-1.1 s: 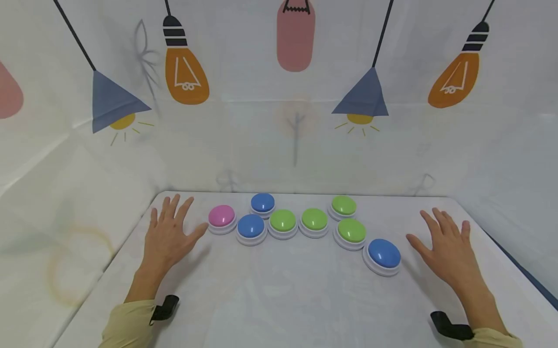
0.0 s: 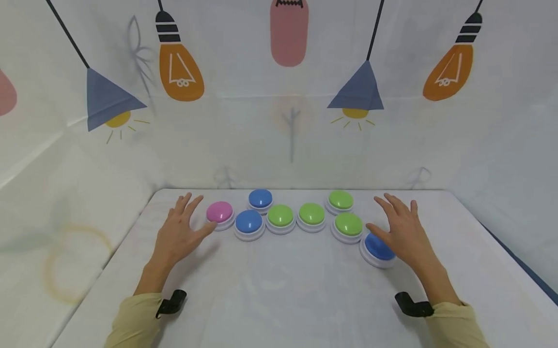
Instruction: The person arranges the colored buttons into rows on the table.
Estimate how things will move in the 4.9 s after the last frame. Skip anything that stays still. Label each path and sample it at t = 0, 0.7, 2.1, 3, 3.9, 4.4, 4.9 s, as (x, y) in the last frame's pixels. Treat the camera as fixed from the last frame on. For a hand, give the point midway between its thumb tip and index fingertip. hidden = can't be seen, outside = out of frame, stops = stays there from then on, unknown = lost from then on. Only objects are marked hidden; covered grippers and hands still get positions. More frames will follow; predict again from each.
right hand: (377, 215) (334, 205) (250, 209) (221, 212) (222, 214) (220, 213) (218, 205)

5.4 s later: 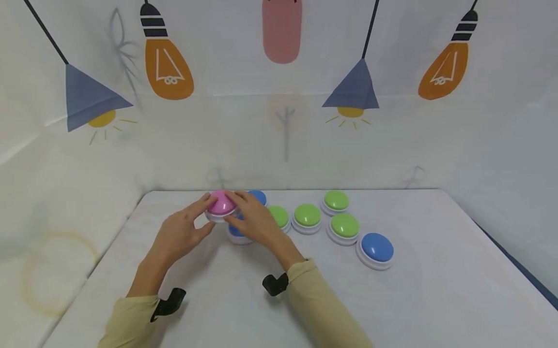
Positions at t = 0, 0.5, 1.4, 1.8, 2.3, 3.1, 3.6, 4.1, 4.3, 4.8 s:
pink button with white base: (221, 205) (233, 219) (238, 251) (238, 260) stops
left hand: (212, 214) (224, 230) (234, 262) (235, 269) (235, 264) (233, 257) (233, 234) (230, 218) (233, 221) (236, 226)
right hand: (223, 206) (236, 221) (240, 253) (239, 260) (238, 256) (242, 252) (246, 231) (247, 219) (246, 220) (241, 225)

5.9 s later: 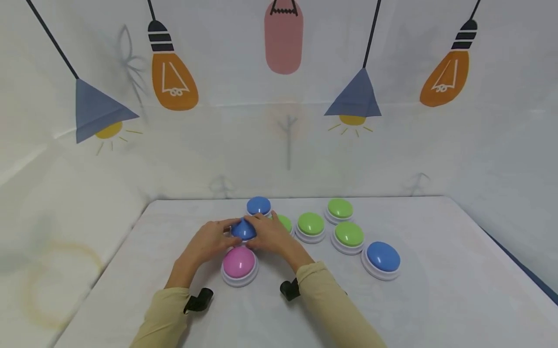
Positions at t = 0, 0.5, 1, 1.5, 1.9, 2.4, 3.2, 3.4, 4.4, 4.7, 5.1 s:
blue button with white base: (243, 232) (243, 229) (243, 225) (247, 221) (254, 225) (269, 237) (279, 259) (280, 263) (280, 268) stops
left hand: (239, 233) (238, 230) (237, 227) (242, 225) (250, 231) (263, 248) (275, 272) (276, 277) (279, 285) stops
right hand: (244, 233) (242, 229) (241, 225) (245, 223) (253, 227) (268, 240) (278, 261) (279, 265) (279, 270) stops

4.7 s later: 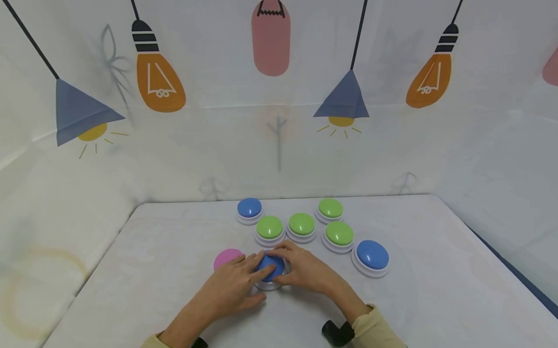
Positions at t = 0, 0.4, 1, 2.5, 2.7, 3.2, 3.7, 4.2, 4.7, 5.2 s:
left hand: (270, 287) (272, 287) (270, 285) (265, 232) (265, 233) (266, 236) (266, 237) (266, 236) (266, 235) (267, 230)
right hand: (270, 271) (272, 271) (273, 271) (273, 225) (273, 227) (270, 232) (270, 233) (270, 232) (269, 230) (273, 223)

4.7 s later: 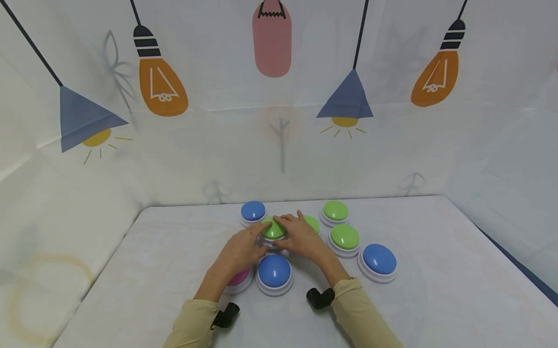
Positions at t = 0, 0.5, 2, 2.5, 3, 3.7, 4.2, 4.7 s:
green button with white base: (274, 231) (275, 225) (285, 224) (288, 230) (295, 235) (306, 243) (316, 253) (320, 260)
left hand: (270, 238) (271, 233) (279, 234) (280, 239) (289, 246) (301, 254) (311, 269) (317, 279)
right hand: (273, 233) (276, 227) (285, 226) (287, 232) (296, 237) (307, 245) (316, 255) (322, 264)

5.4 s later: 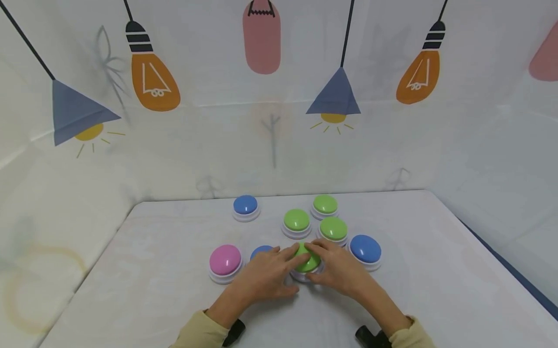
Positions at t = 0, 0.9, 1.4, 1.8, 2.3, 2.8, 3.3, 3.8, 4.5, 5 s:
left hand: (306, 276) (307, 282) (307, 281) (304, 271) (300, 247) (297, 233) stops
right hand: (307, 263) (309, 268) (308, 267) (309, 260) (310, 239) (307, 225) (301, 221) stops

